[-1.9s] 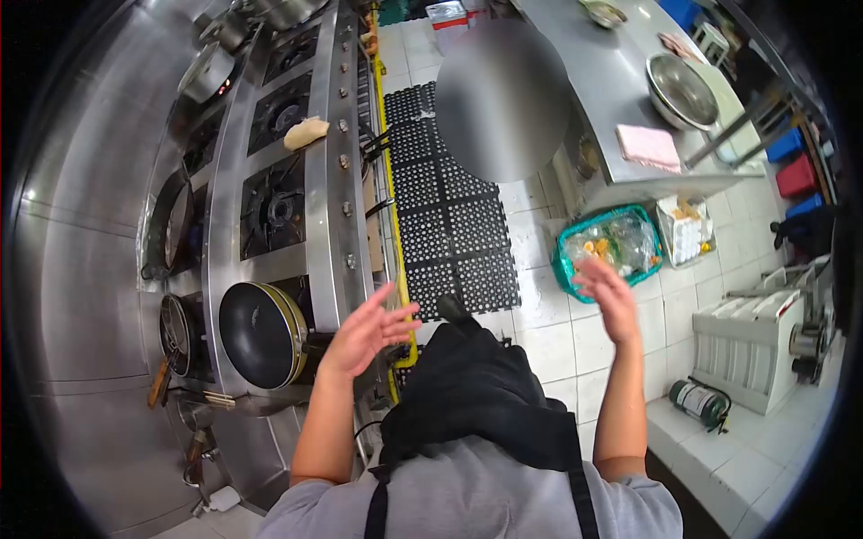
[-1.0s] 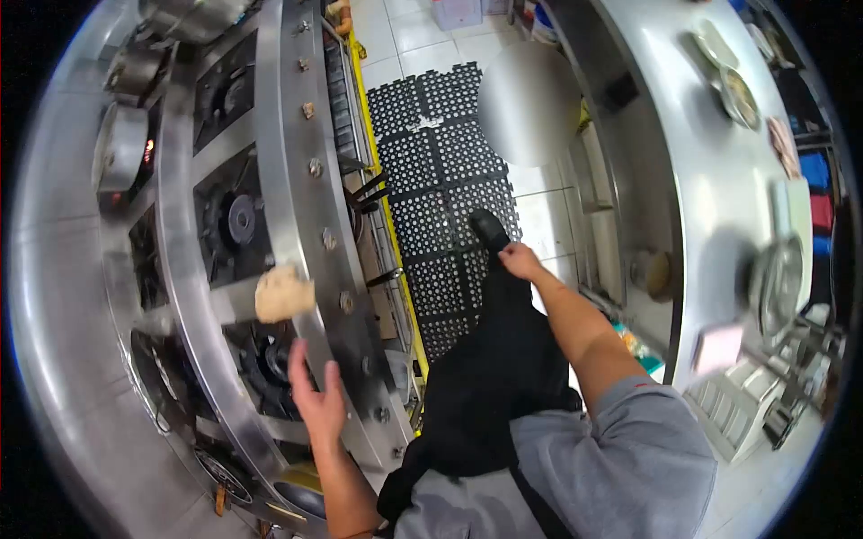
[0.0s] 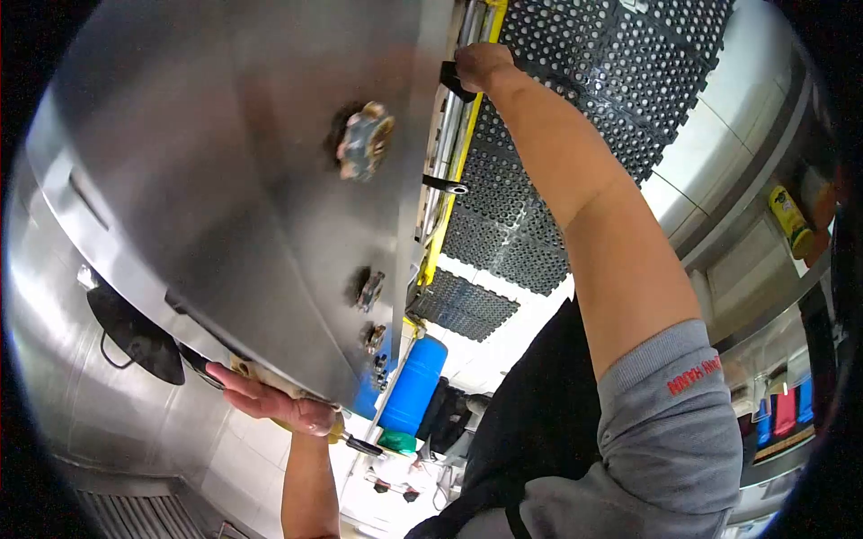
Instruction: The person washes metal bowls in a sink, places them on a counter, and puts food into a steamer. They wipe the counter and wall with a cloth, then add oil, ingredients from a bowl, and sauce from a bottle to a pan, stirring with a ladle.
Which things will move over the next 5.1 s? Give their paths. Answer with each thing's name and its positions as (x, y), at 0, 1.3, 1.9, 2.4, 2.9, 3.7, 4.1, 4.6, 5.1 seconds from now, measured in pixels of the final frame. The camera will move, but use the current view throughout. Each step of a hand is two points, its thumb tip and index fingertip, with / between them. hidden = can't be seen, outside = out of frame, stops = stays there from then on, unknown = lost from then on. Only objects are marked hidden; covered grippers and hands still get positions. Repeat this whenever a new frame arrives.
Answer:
silver frying pan with black handle: (452, 78) hidden hidden (494, 475) (424, 493) (457, 459) (531, 472) (577, 476) (524, 471)
left hand: (312, 419)/(219, 397) (289, 473)/(223, 463) (299, 492)/(254, 488) (482, 461)/(483, 456) (470, 479)/(485, 467) (482, 437)/(486, 436) (561, 446)/(567, 439) (610, 436)/(625, 420) (582, 441)/(592, 431)

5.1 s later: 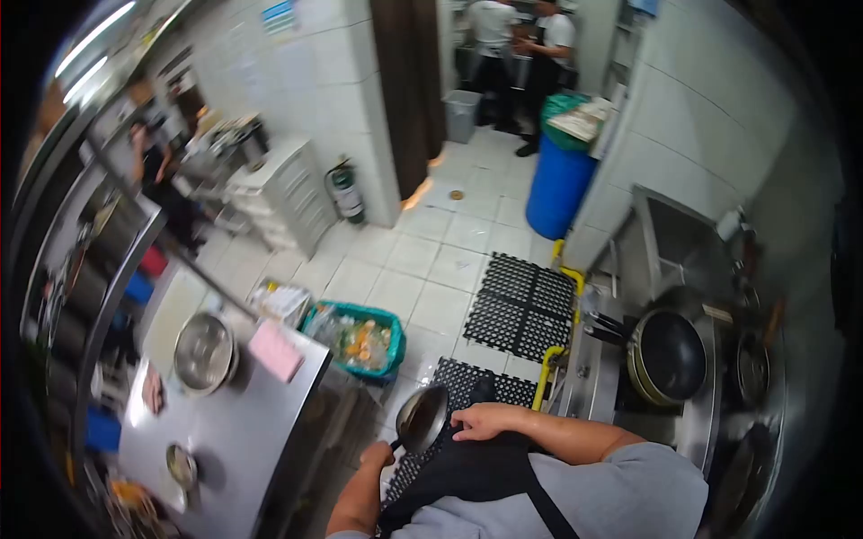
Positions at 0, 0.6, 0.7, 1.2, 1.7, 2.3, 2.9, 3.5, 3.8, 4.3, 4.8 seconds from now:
silver frying pan with black handle: (422, 419) (472, 162) (462, 186) (512, 317) (497, 441) hidden outside hidden outside hidden outside
left hand: (391, 460)/(385, 455) (471, 249)/(465, 256) (460, 258)/(452, 262) (501, 298)/(498, 293) (511, 391)/(517, 386) outside outside outside outside outside unknown
right hand: (455, 439)/(456, 426) (533, 349)/(535, 344) (543, 346)/(544, 342) (541, 369)/(540, 378) (473, 445)/(470, 449) outside/(357, 538) outside unknown

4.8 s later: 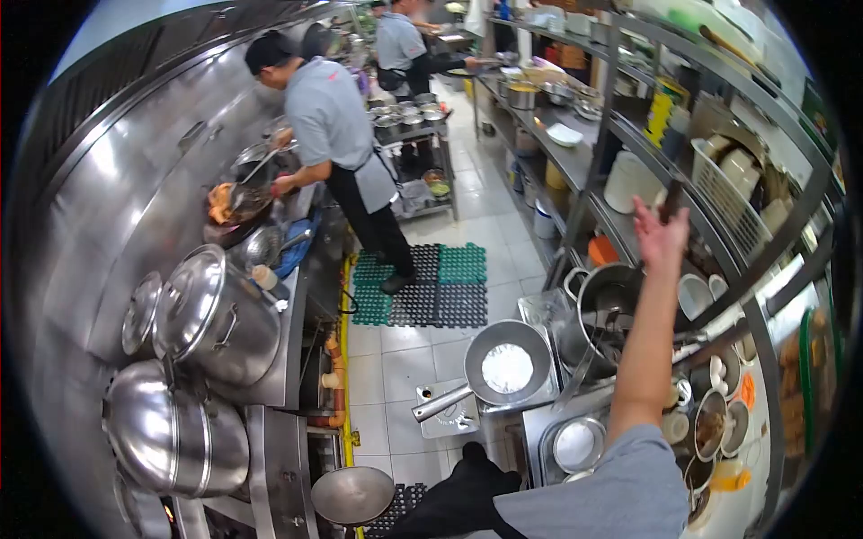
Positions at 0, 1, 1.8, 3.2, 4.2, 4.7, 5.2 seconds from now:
silver frying pan with black handle: (351, 515) outside hidden outside outside (142, 522) (119, 502)
long steel ladle: (548, 385) (149, 535) hidden hidden (93, 460) (99, 437) (93, 441)

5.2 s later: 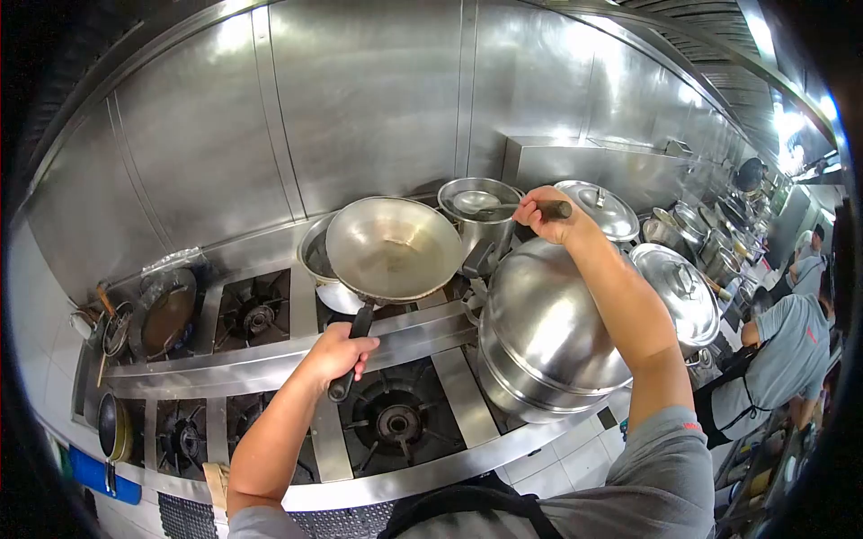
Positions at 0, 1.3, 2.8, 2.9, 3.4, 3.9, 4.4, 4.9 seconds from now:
silver frying pan with black handle: (394, 249) (423, 220) (256, 434) stops
long steel ladle: (504, 208) (526, 147) (309, 462) (309, 463) (328, 461) (334, 466) stops
left hand: (377, 342)/(366, 352) (418, 332)/(408, 333) (255, 514)/(255, 518) (256, 514)/(256, 517) (264, 519)/(257, 511) outside outside unknown
right hand: (524, 198)/(533, 204) (614, 243)/(603, 204) (334, 506)/(336, 497) (333, 506)/(335, 498) (355, 516)/(358, 494) (360, 519)/(366, 508) outside outside

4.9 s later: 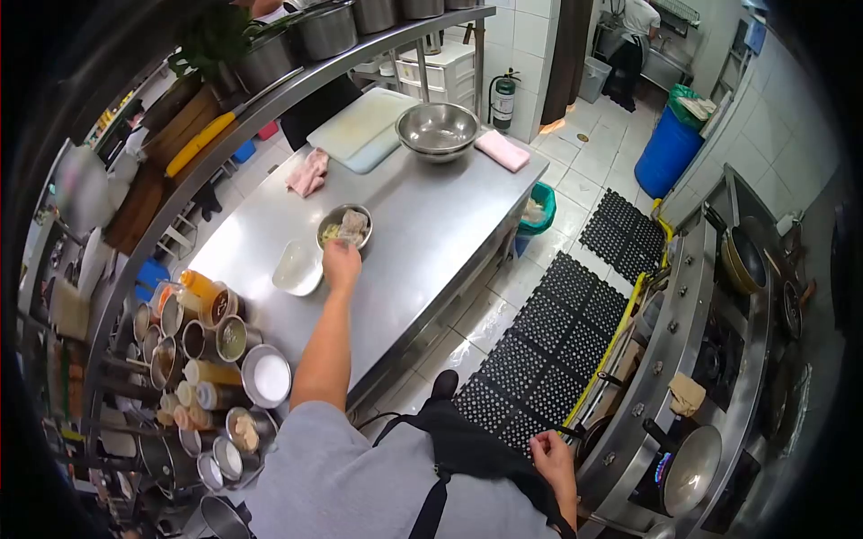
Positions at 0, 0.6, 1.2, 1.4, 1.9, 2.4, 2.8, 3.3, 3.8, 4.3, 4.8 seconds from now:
clear plastic food bag: (353, 224) (354, 222) (406, 208) (553, 272) (721, 466) (710, 473) (701, 474) (695, 474) (718, 480) (721, 471) (661, 294)
left hand: (355, 244)/(339, 239) (357, 222)/(347, 201) (411, 210)/(417, 181) (554, 283)/(577, 242) (729, 460)/(731, 457) (717, 457)/(717, 455) (705, 456)/(707, 453) (704, 464)/(705, 461) (725, 465)/(726, 463) (720, 468)/(724, 467) (661, 293)/(661, 296)
right hand: (532, 441)/(537, 443) (476, 364)/(485, 360) (447, 294)/(437, 291) (559, 296)/(544, 282) (716, 475)/(729, 468) (712, 484)/(719, 482) (703, 479)/(708, 481) (689, 489)/(694, 485) (724, 493)/(726, 492) (725, 478)/(732, 470) (676, 457)/(681, 447)

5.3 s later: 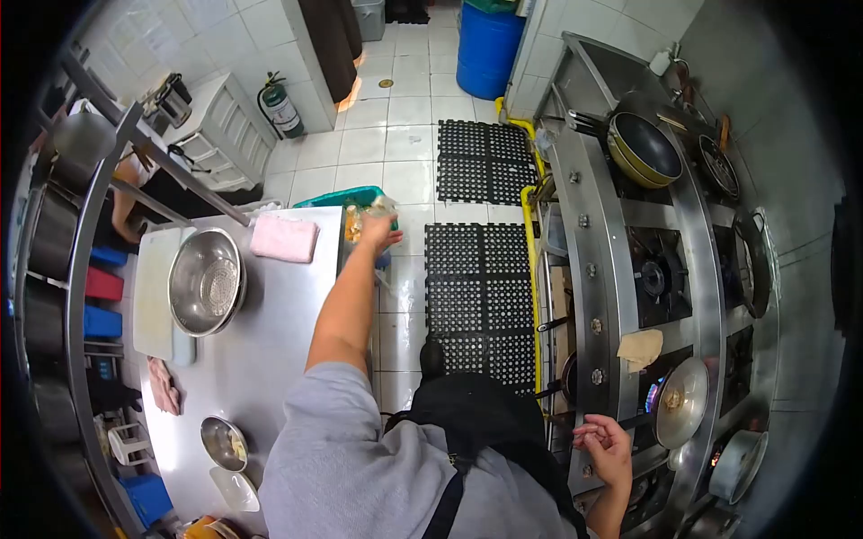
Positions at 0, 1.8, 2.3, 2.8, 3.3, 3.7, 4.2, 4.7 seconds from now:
long steel ladle: (645, 474) hidden (639, 481) (657, 495) (661, 490) (670, 485) (711, 262) (701, 163)
small steel bowl: (224, 443) (225, 448) (518, 430) (696, 410) (722, 393) (649, 323) (538, 192) (540, 32)
left hand: (394, 218)/(389, 214) (218, 451)/(219, 443) (491, 435)/(496, 431) (700, 413)/(697, 406) (714, 399)/(719, 394) (634, 332)/(635, 329) (520, 196)/(520, 196) (533, 40)/(531, 41)
right hand: (585, 438)/(588, 418) (530, 517)/(518, 502) (606, 514)/(594, 504) outside outside (630, 500)/(631, 499) (677, 280)/(672, 292) (672, 157)/(672, 162)

